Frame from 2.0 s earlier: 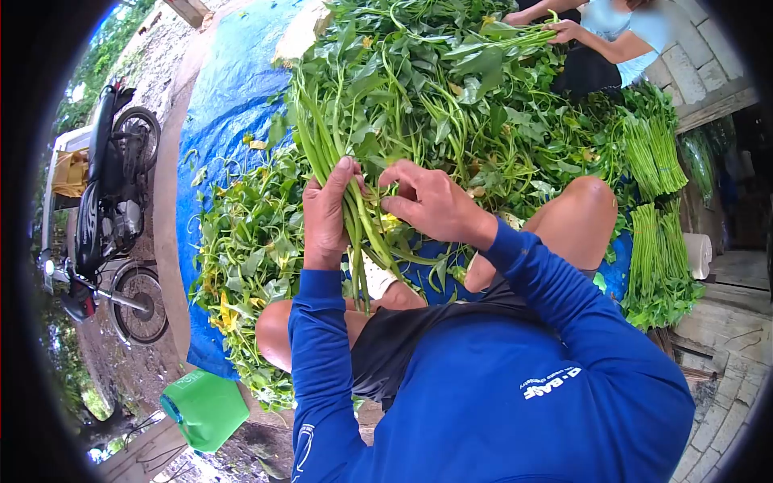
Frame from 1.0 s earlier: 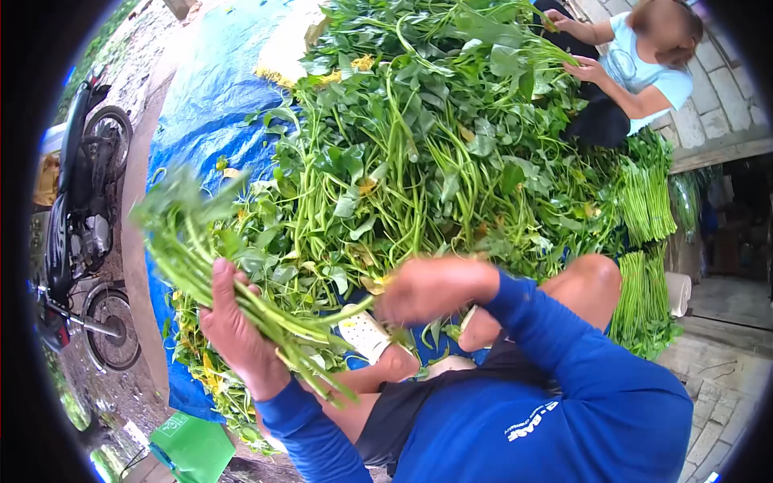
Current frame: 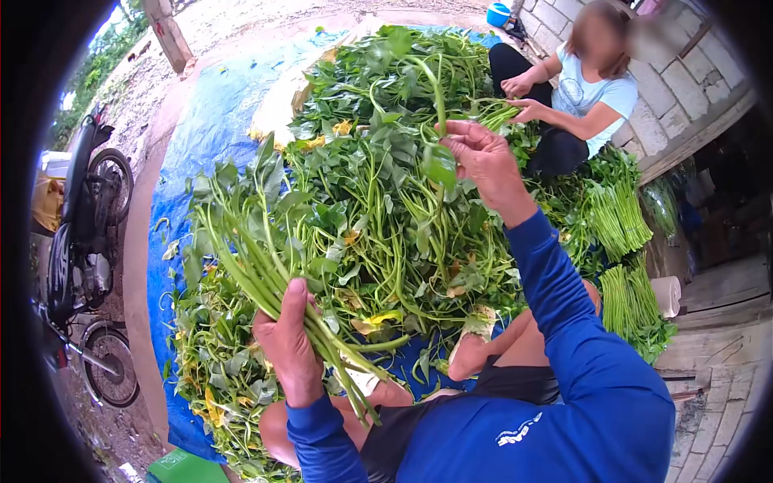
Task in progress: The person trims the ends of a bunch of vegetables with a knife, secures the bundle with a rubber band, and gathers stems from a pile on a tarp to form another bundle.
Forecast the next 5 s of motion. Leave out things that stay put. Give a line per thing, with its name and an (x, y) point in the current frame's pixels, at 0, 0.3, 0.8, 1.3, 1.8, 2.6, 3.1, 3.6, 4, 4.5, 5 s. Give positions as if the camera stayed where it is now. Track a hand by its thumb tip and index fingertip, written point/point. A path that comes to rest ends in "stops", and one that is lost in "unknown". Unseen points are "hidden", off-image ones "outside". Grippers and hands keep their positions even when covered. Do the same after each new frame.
bunch of water spinach: (268, 275) (285, 274) (313, 283) (350, 270) (370, 257) (480, 284) (342, 288) (292, 293) (286, 304) (267, 319) (269, 318)
curved water spinach stem: (440, 111) (444, 153) (358, 336) (463, 249) hidden hidden hidden hidden hidden hidden hidden
left hand: (295, 284)/(296, 284) (331, 302)/(331, 303) (360, 320)/(359, 306) (386, 317)/(383, 306) (402, 323)/(398, 312) (316, 293)/(298, 264) (364, 289)/(358, 298) (310, 286)/(310, 298) (293, 288)/(297, 298) (261, 292)/(270, 298) (269, 294)/(278, 300)
right hand: (443, 142)/(438, 130) (442, 198)/(445, 174) (384, 346)/(373, 323) (427, 257)/(422, 257) (425, 279)/(423, 284) (460, 284)/(468, 274) (323, 264)/(323, 254) (380, 366)/(365, 361) (379, 388)/(359, 375) (385, 362)/(375, 349) (363, 365)/(356, 361)

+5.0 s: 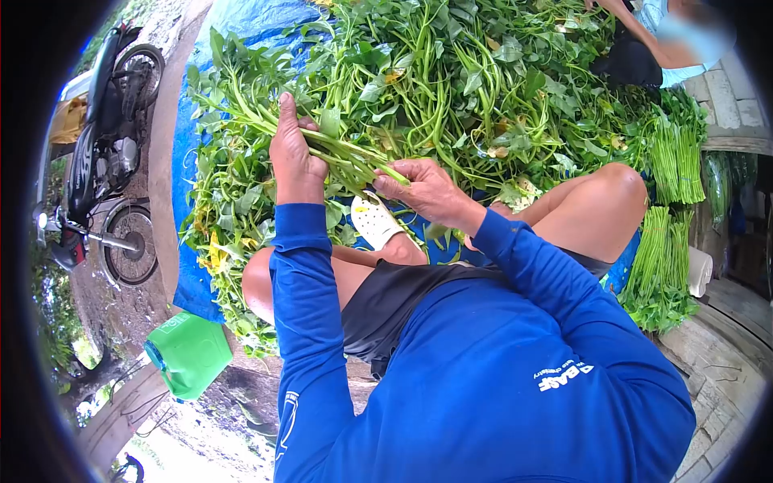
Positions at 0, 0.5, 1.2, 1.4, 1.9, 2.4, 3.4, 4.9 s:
bunch of water spinach: (280, 124) (250, 133) (232, 116) (247, 94) (271, 93) (337, 96) (374, 114) (338, 119)
leafy water spinach stems: hidden hidden (478, 61) (480, 65) (481, 49) (507, 47) (472, 30) hidden
left hand: (285, 96)/(295, 108) (243, 108)/(260, 120) (238, 106)/(251, 122) (264, 84)/(274, 103) (293, 79)/(297, 105) (368, 93)/(365, 114) (409, 113)/(399, 128) (349, 108)/(357, 118)
right hand: (376, 184)/(369, 182) (429, 184)/(427, 189) (487, 91)/(488, 94) (484, 97)/(488, 94) (495, 70)/(497, 71) (547, 126)/(539, 101) (522, 102)/(515, 79) (485, 168)/(480, 177)

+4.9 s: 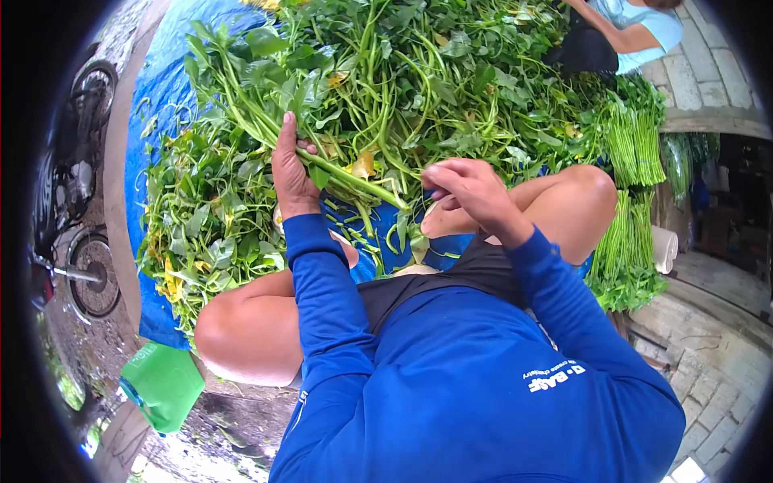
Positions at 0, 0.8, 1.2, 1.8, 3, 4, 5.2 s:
bunch of water spinach: (275, 130) (245, 130) (246, 108) (244, 111) (252, 114) (270, 106) (311, 129)
long water spinach stem: hidden hidden hidden (384, 58) (395, 81) (437, 22) hidden
left hand: (286, 118)/(296, 128) (251, 115)/(258, 126) (266, 101)/(272, 114) (264, 105)/(268, 116) (276, 108)/(278, 122) (302, 104)/(302, 120) (333, 138)/(358, 143)
right hand: (431, 171)/(426, 179) (416, 261)/(418, 252) (374, 90)/(394, 82) (373, 78)/(382, 71) (394, 103)/(394, 101) (436, 45)/(433, 41) (358, 155)/(356, 146)

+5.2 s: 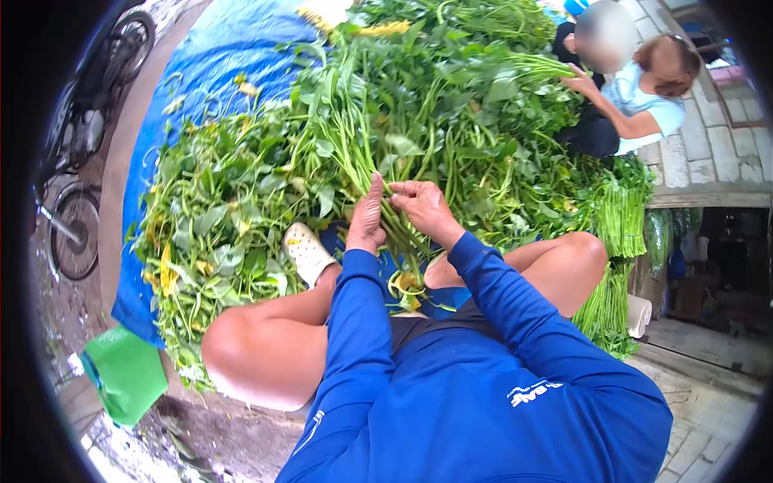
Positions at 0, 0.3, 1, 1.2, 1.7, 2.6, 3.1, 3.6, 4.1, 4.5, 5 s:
bunch of water spinach: (353, 163) (349, 175) (358, 158) (367, 158) (378, 160) (356, 167) (359, 167) (373, 169) (390, 167) (381, 166) (302, 171)
left hand: (374, 177)/(392, 187) (380, 194)/(384, 204) (374, 176)/(384, 188) (384, 180)/(395, 194) (399, 187)/(405, 195) (376, 178)/(379, 186) (372, 175)/(389, 183) (390, 187)/(404, 197) (406, 192)/(414, 199) (396, 187)/(411, 194) (321, 163)/(324, 175)
right hand: (395, 199)/(392, 190) (385, 217)/(380, 211) (406, 219)/(400, 218) (415, 209)/(409, 207) (430, 222)/(423, 212) (458, 282)/(452, 269) (475, 264)/(475, 261) (432, 188)/(427, 182) (434, 187)/(433, 185) (450, 218)/(446, 202) (428, 299)/(423, 283)

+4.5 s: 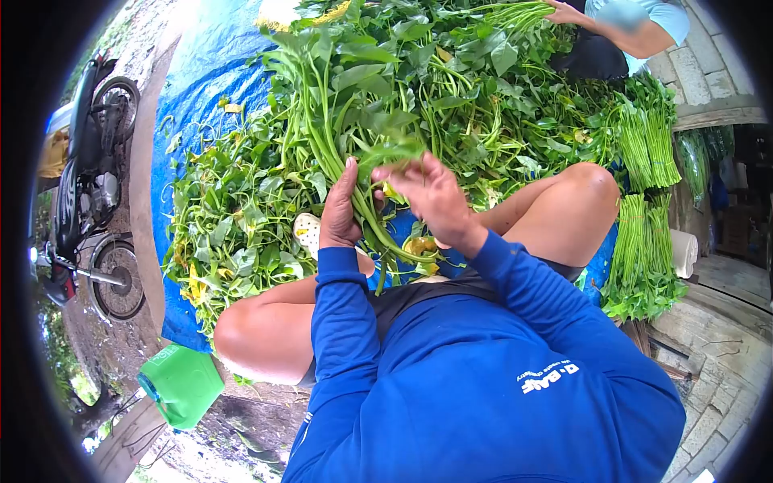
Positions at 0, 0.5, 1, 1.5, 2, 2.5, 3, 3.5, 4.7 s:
bunch of water spinach: (329, 145) (262, 172) (284, 149) (285, 144) (289, 139) (294, 133) (315, 140) (333, 165) (344, 150)
long water spinach stem: hidden hidden (393, 123) (409, 82) (437, 59) (426, 33) (382, 74) hidden hidden
left hand: (348, 160)/(369, 162) (275, 160)/(285, 168) (302, 146)/(310, 153) (305, 140)/(314, 147) (315, 141)/(325, 150) (327, 142)/(338, 149) (345, 144)/(356, 151) (362, 168)/(371, 179) (372, 170)/(377, 181)
right hand: (390, 177)/(384, 161) (420, 262)/(416, 247) (387, 147)/(388, 152) (428, 105)/(427, 109) (451, 98)/(458, 93) (439, 84)/(446, 79) (404, 124)/(410, 115) (379, 206)/(380, 203) (375, 127)/(375, 127)

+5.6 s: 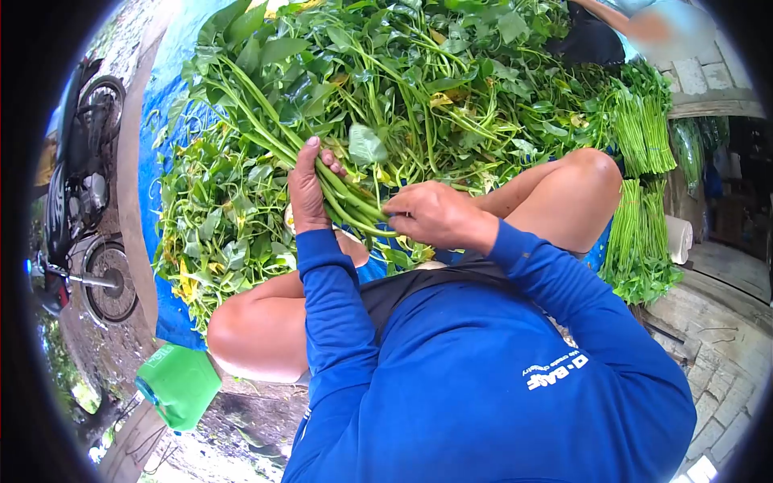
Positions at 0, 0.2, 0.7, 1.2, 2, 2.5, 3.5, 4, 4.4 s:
bunch of water spinach: (284, 139) (277, 143) (242, 145) (275, 130) (292, 138) (303, 140) (295, 147) (319, 126) (291, 142)
water spinach stem with yellow leaf: hidden hidden hidden (402, 85) (399, 64) (376, 65) (347, 177) hidden hidden
left hand: (311, 139)/(317, 150) (306, 141)/(313, 154) (271, 139)/(278, 151) (310, 130)/(314, 142) (330, 142)/(334, 152) (337, 146)/(344, 156) (323, 147)/(331, 153) (344, 144)/(358, 144) (308, 145)/(315, 158)
right hand: (394, 223)/(388, 212) (390, 219)/(391, 220) (414, 170)/(419, 172) (436, 114)/(437, 118) (445, 125)/(440, 117) (423, 126)/(419, 111) (416, 195)/(409, 192) (358, 130)/(354, 137) (418, 149)/(410, 152)

